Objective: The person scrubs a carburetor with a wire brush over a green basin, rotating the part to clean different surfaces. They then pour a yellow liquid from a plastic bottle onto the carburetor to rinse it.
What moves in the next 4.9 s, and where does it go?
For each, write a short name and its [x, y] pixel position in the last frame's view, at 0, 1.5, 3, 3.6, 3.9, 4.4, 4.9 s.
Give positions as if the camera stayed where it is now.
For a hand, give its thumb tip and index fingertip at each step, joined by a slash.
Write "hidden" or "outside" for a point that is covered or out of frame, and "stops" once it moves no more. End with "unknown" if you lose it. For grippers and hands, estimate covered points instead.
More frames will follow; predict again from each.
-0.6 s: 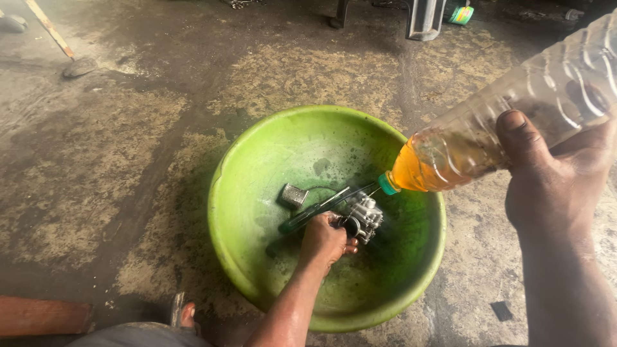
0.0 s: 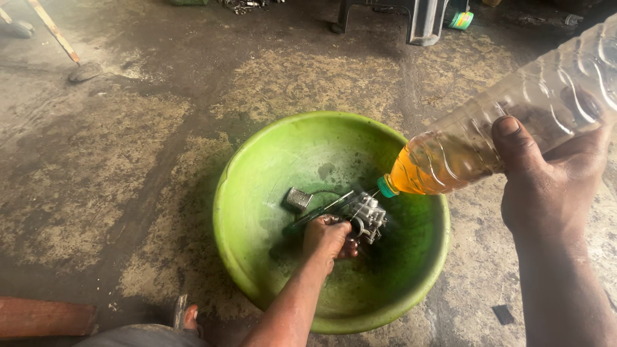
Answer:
clear plastic bottle with green cap: [501, 125] [513, 121] [515, 119] [513, 120] [510, 121] [502, 126] [498, 127]
metal carburetor: [364, 218] [357, 220] [355, 216] stops
left hand: [350, 226]/[349, 224] [355, 234]/[347, 244] [347, 233]/[350, 219] [350, 234]/[350, 220] [341, 235]/[338, 224] [354, 237]/[348, 226] [349, 231]/[348, 220]
right hand: [504, 125]/[564, 89] [515, 127]/[577, 87] [511, 126]/[579, 84] [495, 128]/[575, 96] [493, 133]/[576, 93] [488, 136]/[564, 96] [485, 136]/[564, 97]

